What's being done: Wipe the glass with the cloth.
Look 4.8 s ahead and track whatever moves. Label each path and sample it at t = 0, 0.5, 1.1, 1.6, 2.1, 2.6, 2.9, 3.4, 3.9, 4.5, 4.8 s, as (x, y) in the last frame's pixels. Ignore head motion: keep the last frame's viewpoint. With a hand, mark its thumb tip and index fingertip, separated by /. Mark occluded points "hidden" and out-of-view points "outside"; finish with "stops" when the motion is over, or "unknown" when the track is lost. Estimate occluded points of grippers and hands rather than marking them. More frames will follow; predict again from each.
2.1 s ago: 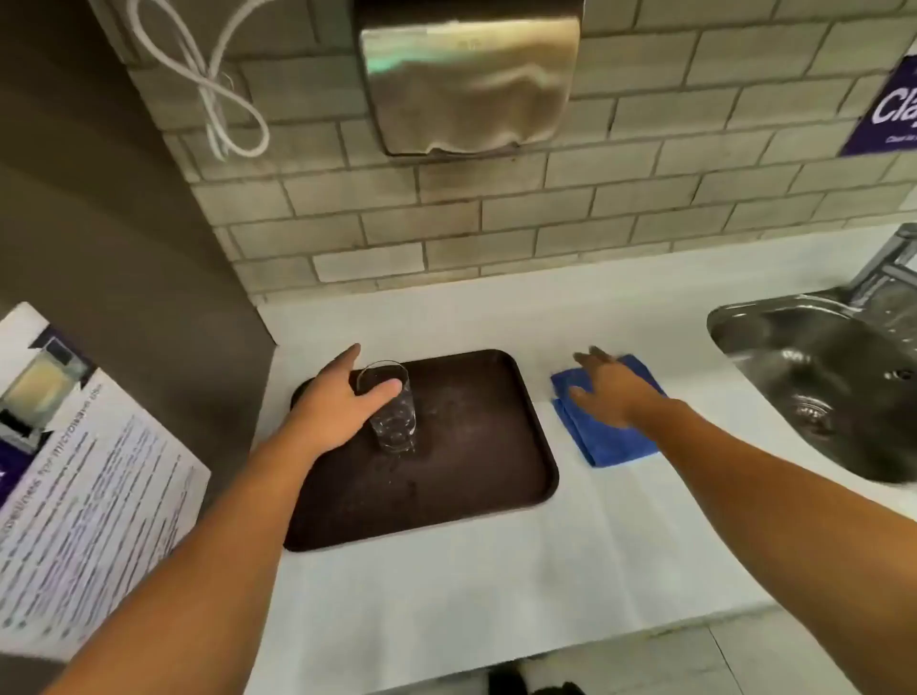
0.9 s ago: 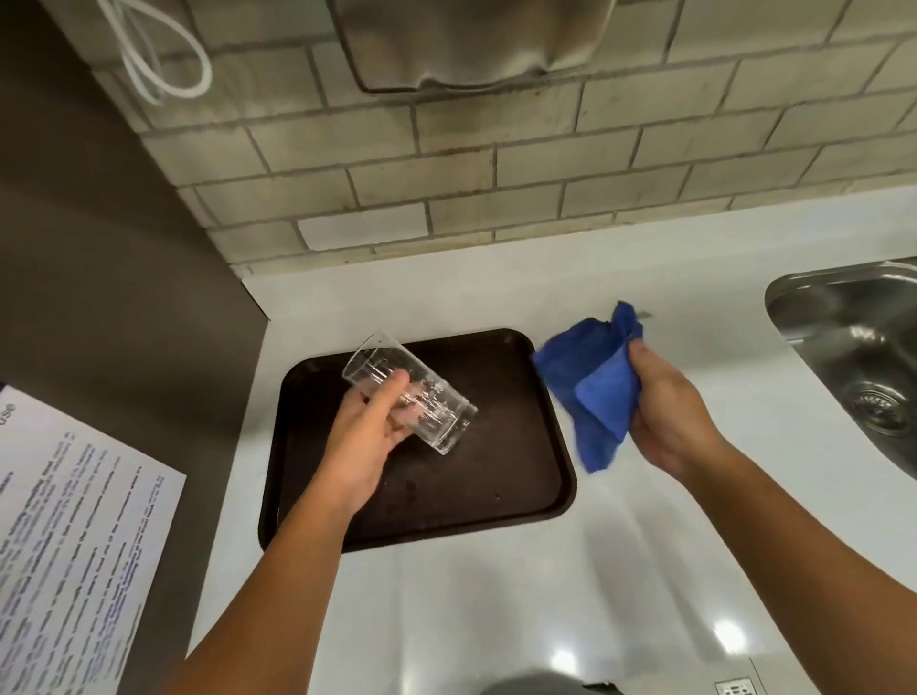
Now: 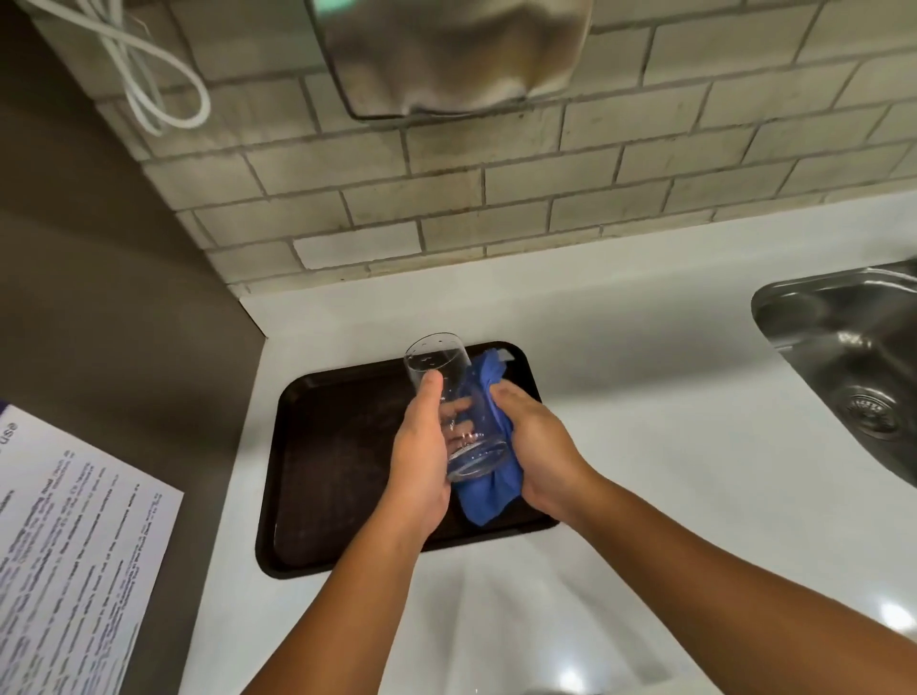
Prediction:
clear drinking glass: (456, 407) (423, 412) (442, 393) (451, 400) (433, 395) (427, 388) (441, 385) (445, 383) (456, 385) (465, 394) (440, 401)
blue cloth: (490, 441) (455, 419) (484, 410) (497, 426) (476, 415) (464, 409) (479, 420) (483, 398) (497, 405) (490, 377) (463, 406)
left hand: (430, 373)/(457, 383) (404, 378)/(445, 393) (438, 352)/(449, 370) (447, 363)/(450, 375) (437, 361)/(430, 368) (431, 365)/(424, 363) (443, 358)/(437, 358) (435, 349)/(448, 355) (438, 346)/(472, 358) (439, 363)/(472, 367) (426, 377)/(461, 370)
right hand: (490, 388)/(460, 390) (478, 425)/(453, 394) (494, 393)/(470, 376) (496, 385)/(471, 373) (478, 389)/(449, 376) (465, 383)/(438, 358) (479, 377)/(456, 352) (484, 369)/(459, 349) (490, 365)/(472, 347) (480, 340)/(461, 326) (451, 396)/(426, 360)

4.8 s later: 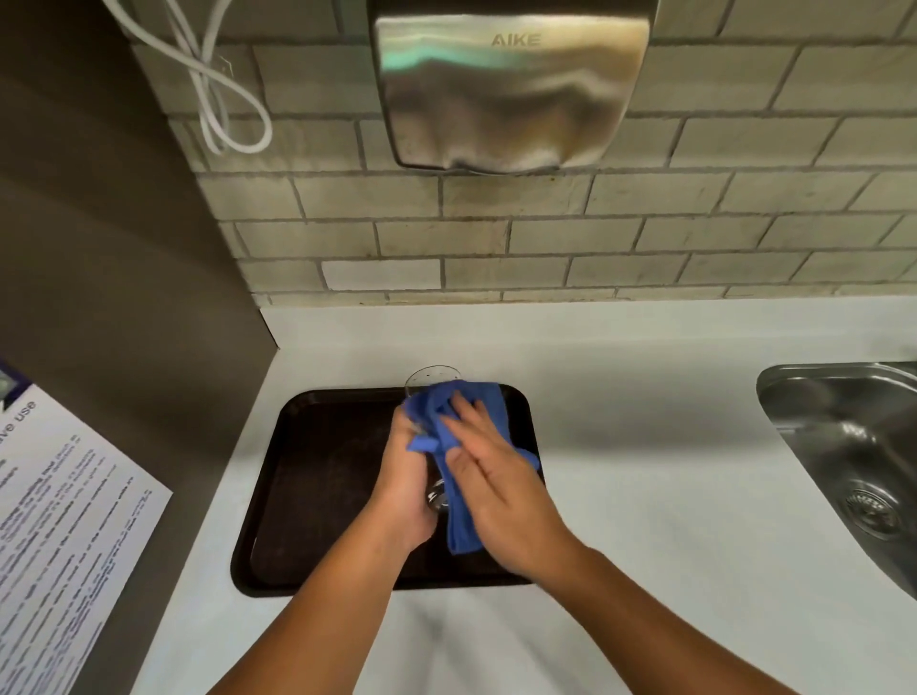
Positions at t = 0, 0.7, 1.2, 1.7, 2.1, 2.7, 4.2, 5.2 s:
clear drinking glass: (438, 437) (441, 431) (431, 427) (433, 436) (428, 436) (455, 449) (456, 455) (407, 417)
blue cloth: (461, 447) (466, 465) (466, 462) (471, 449) (449, 446) (488, 493) (491, 444) (447, 435)
left hand: (428, 411)/(463, 409) (424, 388)/(466, 410) (423, 383)/(461, 407) (410, 400)/(462, 410) (417, 395)/(468, 420) (447, 400)/(445, 426) (489, 450)/(446, 407) (403, 377)/(441, 391)
right hand: (450, 435)/(432, 396) (483, 431)/(462, 394) (484, 454)/(452, 422) (479, 485)/(450, 431) (478, 490)/(437, 445) (494, 449)/(468, 422) (525, 377)/(467, 385) (454, 451)/(438, 402)

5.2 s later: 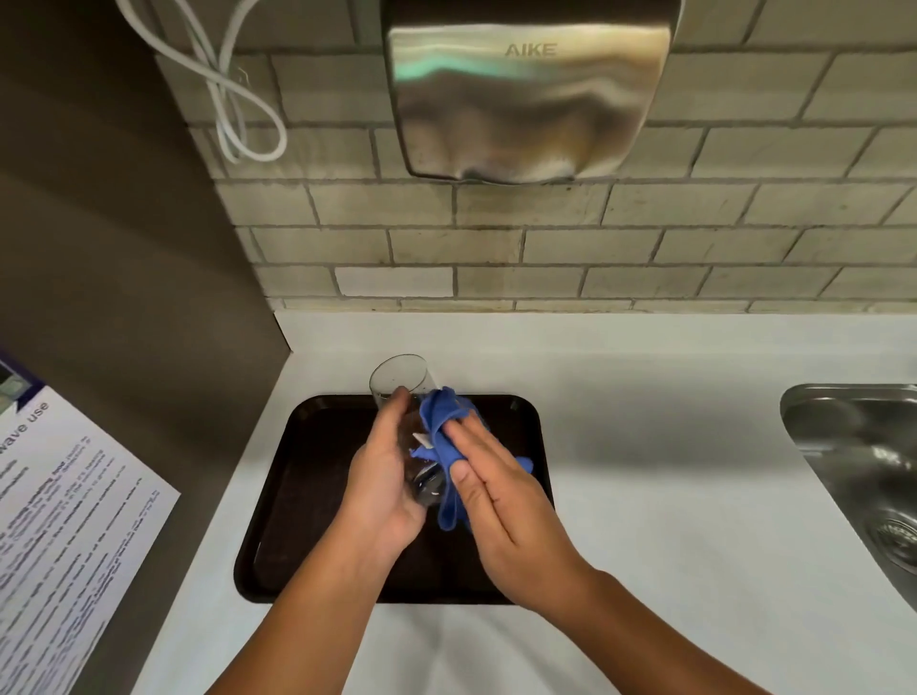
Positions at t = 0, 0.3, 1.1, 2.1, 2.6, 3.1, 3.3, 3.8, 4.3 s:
clear drinking glass: (413, 428) (420, 440) (408, 438) (367, 435) (388, 437) (386, 441) (391, 445) (391, 457) (377, 462)
blue cloth: (451, 450) (446, 464) (447, 477) (405, 465) (425, 484) (424, 494) (426, 472) (424, 467) (405, 470)
left hand: (409, 389)/(448, 403) (428, 412)/(453, 419) (410, 402)/(437, 413) (372, 404)/(402, 415) (370, 412)/(418, 422) (380, 416)/(410, 425) (392, 423)/(405, 427) (396, 424)/(402, 440) (369, 428)/(399, 438)
right hand: (458, 467)/(443, 416) (454, 450)/(431, 414) (441, 428)/(428, 399) (410, 433)/(395, 411) (425, 428)/(412, 417) (432, 432)/(400, 440) (433, 413)/(405, 425) (415, 433)/(411, 393) (394, 437)/(387, 394)

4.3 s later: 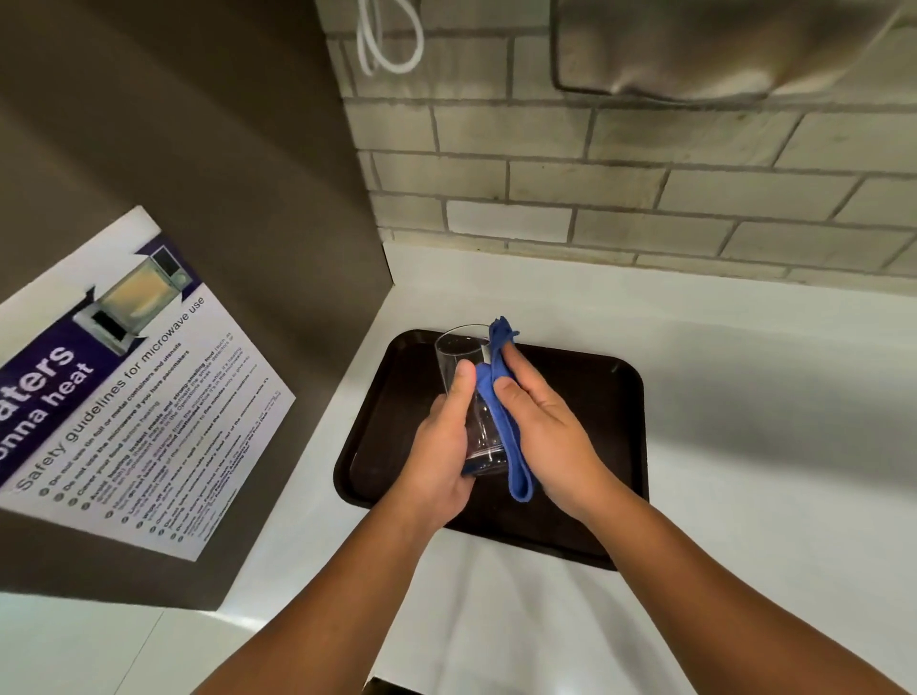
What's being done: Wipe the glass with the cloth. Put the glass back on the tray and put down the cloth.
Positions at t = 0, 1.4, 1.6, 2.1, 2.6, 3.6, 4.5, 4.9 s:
clear drinking glass: (474, 400) (480, 391) (470, 393) (498, 403) (509, 421) (458, 395) (467, 395) (466, 395)
blue cloth: (503, 413) (514, 447) (510, 426) (530, 420) (537, 435) (554, 472) (771, 465) (739, 485)
left hand: (473, 365)/(496, 381) (475, 366)/(481, 371) (485, 358)/(468, 381) (465, 371)/(501, 384) (511, 372)/(509, 393) (461, 378)/(440, 369) (478, 406)/(448, 368) (479, 405)/(450, 370)
right hand: (495, 378)/(494, 334) (527, 402)/(510, 378) (513, 404)/(509, 361) (533, 377)/(529, 350) (539, 386)/(531, 364) (566, 465)/(557, 427) (766, 445)/(771, 385) (652, 448)/(682, 419)

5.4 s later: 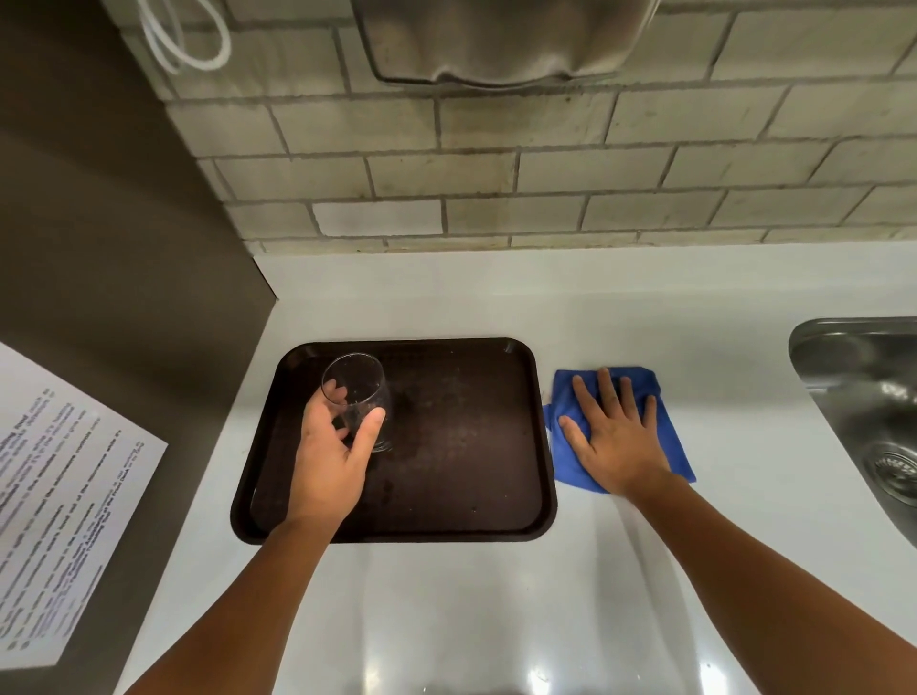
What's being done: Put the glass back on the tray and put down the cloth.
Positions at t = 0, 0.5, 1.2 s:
clear drinking glass: (360, 403) (376, 394) (379, 399)
left hand: (374, 412)/(338, 380) (400, 401)/(356, 379) (334, 408)/(303, 372)

